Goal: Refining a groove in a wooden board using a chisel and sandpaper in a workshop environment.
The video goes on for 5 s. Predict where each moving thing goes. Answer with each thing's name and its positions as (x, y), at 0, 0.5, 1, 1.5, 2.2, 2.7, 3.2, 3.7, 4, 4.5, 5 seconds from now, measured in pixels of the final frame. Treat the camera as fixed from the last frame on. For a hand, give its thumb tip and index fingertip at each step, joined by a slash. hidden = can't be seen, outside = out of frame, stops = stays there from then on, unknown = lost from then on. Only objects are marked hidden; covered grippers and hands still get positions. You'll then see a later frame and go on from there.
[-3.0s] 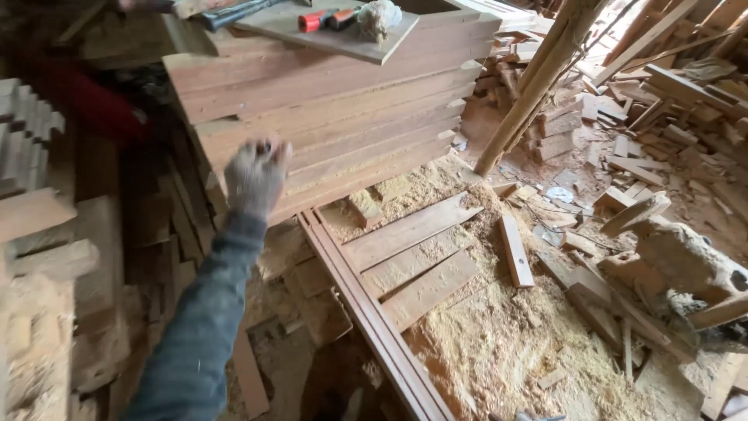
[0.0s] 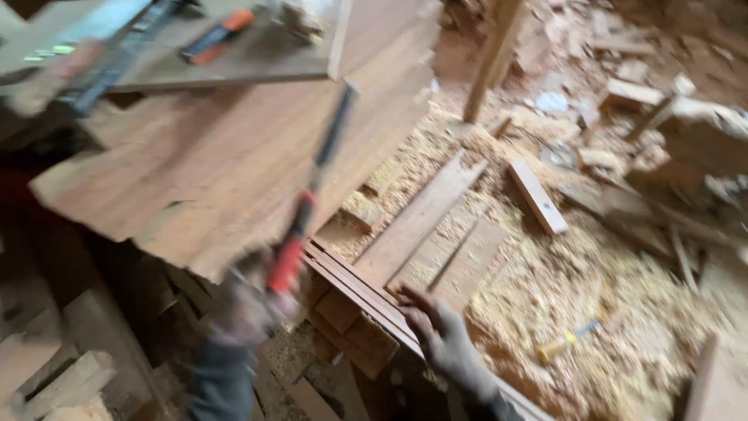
red-handled metal file: (311, 193) (544, 414) outside outside outside (519, 384) outside outside outside outside outside
yellow-handled chisel: (569, 338) (569, 338) (569, 338) (569, 338) (569, 338) (569, 338) (583, 345) outside outside outside outside
folded maroon sandpaper: hidden (447, 353) (521, 392) (529, 420) (500, 311) (522, 298) stops
left hand: (270, 250)/(285, 267) (503, 359)/(499, 352) (592, 408)/(586, 405) outside (544, 325)/(518, 303) (516, 369)/(524, 388) (492, 415)/outside outside outside outside outside
right hand: (412, 316)/(407, 289) (530, 401)/(507, 386) outside outside outside (531, 370)/(524, 383) (575, 345)/(577, 354) outside outside outside outside

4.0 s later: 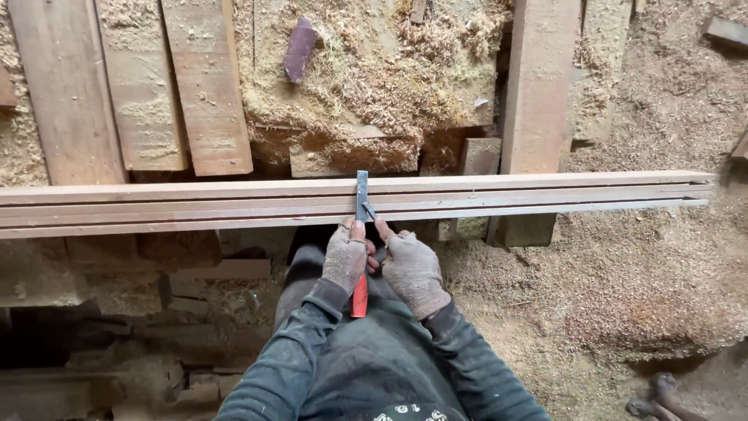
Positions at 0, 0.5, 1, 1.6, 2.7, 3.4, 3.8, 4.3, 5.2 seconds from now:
yellow-handled chisel: (390, 240) (380, 222) (384, 227) (384, 223) (379, 220) (380, 233) (385, 211) (383, 210) (382, 221)
right hand: (393, 251)/(376, 221) (369, 242)/(370, 202) (381, 243)/(372, 202) (374, 236)/(371, 199) (375, 225)/(365, 190) (380, 245)/(367, 211) (376, 228)/(374, 195) (377, 226)/(371, 189) (381, 232)/(370, 196)

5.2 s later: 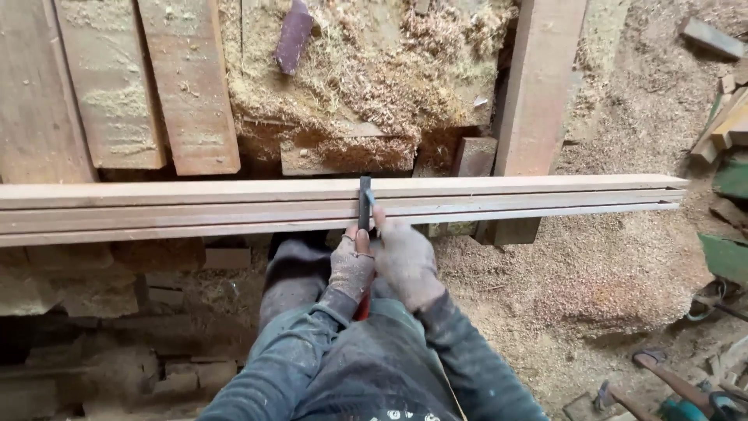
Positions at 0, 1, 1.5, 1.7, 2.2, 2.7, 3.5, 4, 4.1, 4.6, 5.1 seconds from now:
yellow-handled chisel: (386, 233) (388, 220) (386, 238) (385, 243) (383, 244) (383, 220) (388, 260) (383, 244) (384, 258) (383, 236) (387, 233)
right hand: (384, 244)/(372, 204) (383, 236)/(375, 200) (383, 258)/(375, 219) (376, 257)/(373, 221) (380, 258)/(369, 220) (378, 235)/(370, 197) (373, 270)/(375, 232) (376, 259)/(373, 223) (375, 270)/(373, 231) (373, 252)/(374, 211) (376, 242)/(377, 210)

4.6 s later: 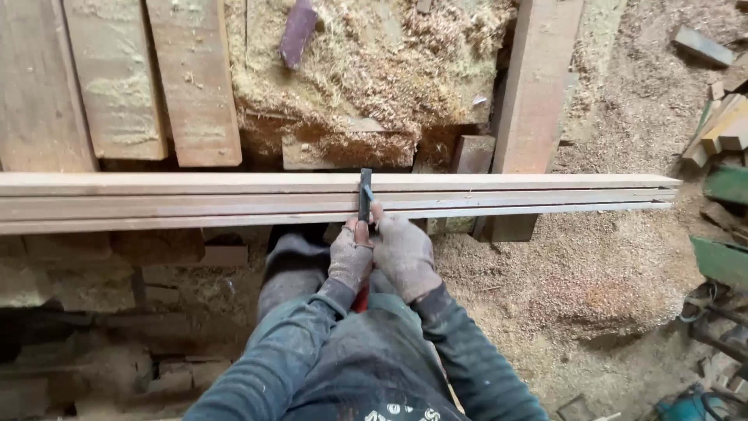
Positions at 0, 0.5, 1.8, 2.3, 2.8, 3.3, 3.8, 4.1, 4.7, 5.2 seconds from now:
yellow-handled chisel: (383, 228) (388, 225) (382, 217) (397, 220) (388, 242) (385, 234) (384, 209) (402, 232) (389, 231) (389, 227)
left hand: (364, 218)/(367, 224) (364, 219)/(368, 221) (364, 219)/(367, 222) (364, 223)/(371, 225) (367, 238)/(359, 210) (371, 234)/(362, 205) (373, 235)/(364, 208) (389, 241)/(376, 232) (382, 232)/(384, 230) (381, 230)/(381, 231)
right hand: (373, 244)/(374, 204) (377, 233)/(377, 203) (373, 238)/(370, 201) (396, 231)/(383, 196) (384, 254)/(378, 222) (378, 243)/(375, 211) (380, 213)/(374, 182) (397, 240)/(391, 218) (379, 232)/(377, 201) (382, 229)/(380, 199)

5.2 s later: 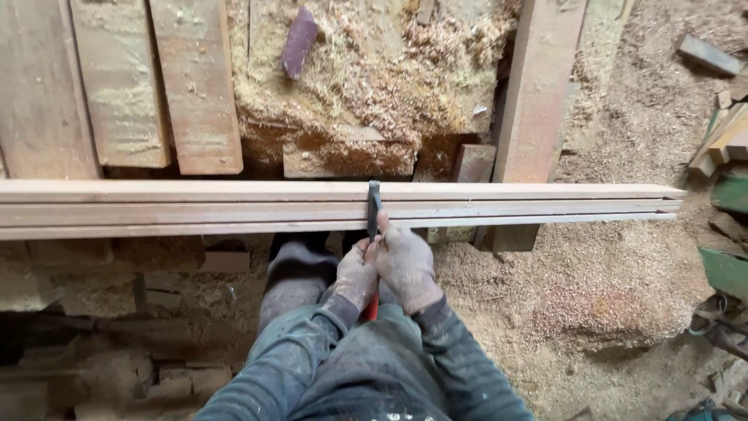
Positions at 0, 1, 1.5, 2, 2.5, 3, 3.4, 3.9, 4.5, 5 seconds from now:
yellow-handled chisel: (388, 236) (388, 237) (388, 232) (392, 228) (390, 246) (393, 253) (387, 243) (394, 253) (392, 231) (412, 223)
left hand: (381, 239)/(381, 240) (380, 241)/(380, 240) (369, 238)/(380, 252) (372, 239)/(379, 252) (371, 236)/(381, 253) (385, 252)/(383, 251) (381, 260)/(375, 252) (388, 254)/(378, 247) (385, 269)/(367, 239) (368, 234)/(377, 262)
right hand: (381, 239)/(379, 209) (380, 238)/(378, 210) (387, 241)/(381, 209) (387, 237)/(379, 209) (387, 240)/(381, 215) (389, 255)/(387, 230) (385, 243)/(380, 213) (392, 255)/(387, 233) (389, 231)/(384, 203) (412, 222)/(399, 200)

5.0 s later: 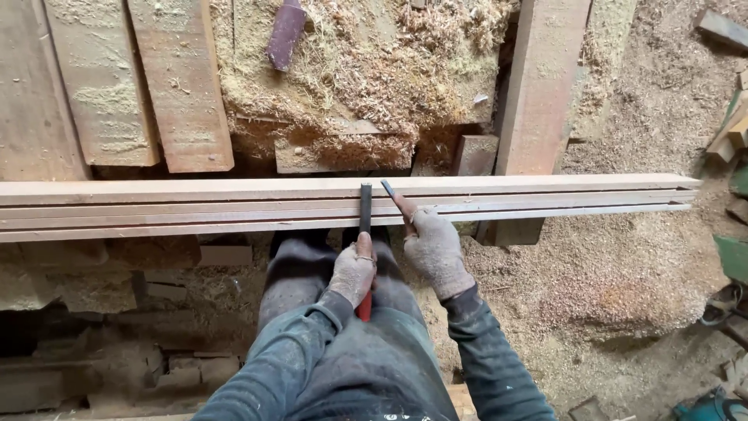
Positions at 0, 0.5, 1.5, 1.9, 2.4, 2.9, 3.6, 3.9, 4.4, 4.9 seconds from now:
red-handled metal file: (365, 246) (360, 244) (361, 243) (357, 242) (346, 208) (427, 350) (441, 324) (484, 336) (541, 370) (513, 306)
yellow-handled chisel: (410, 220) (407, 221) (412, 217) (421, 184) (396, 96) stops
folded maroon sandpaper: (285, 35) (285, 35) (285, 35) (285, 35) (285, 35) (294, 22) (397, 324) (437, 328) (505, 374) (497, 265)
left hand: (364, 232)/(374, 260) (362, 230)/(370, 261) (364, 229)/(371, 258) (357, 228)/(364, 252) (353, 193)/(353, 215) (304, 50)/(274, 36) (397, 331)/(406, 310) (431, 324)/(414, 297) (498, 356)/(505, 343) (490, 253)/(479, 235)
right hand: (408, 220)/(395, 197) (406, 227)/(389, 203) (409, 226)/(391, 199) (409, 177)/(405, 156) (354, 154)/(336, 158) (456, 312)/(450, 296) (403, 302)/(398, 274) (450, 315)/(450, 304) (538, 369)/(506, 322) (507, 270)/(509, 277)

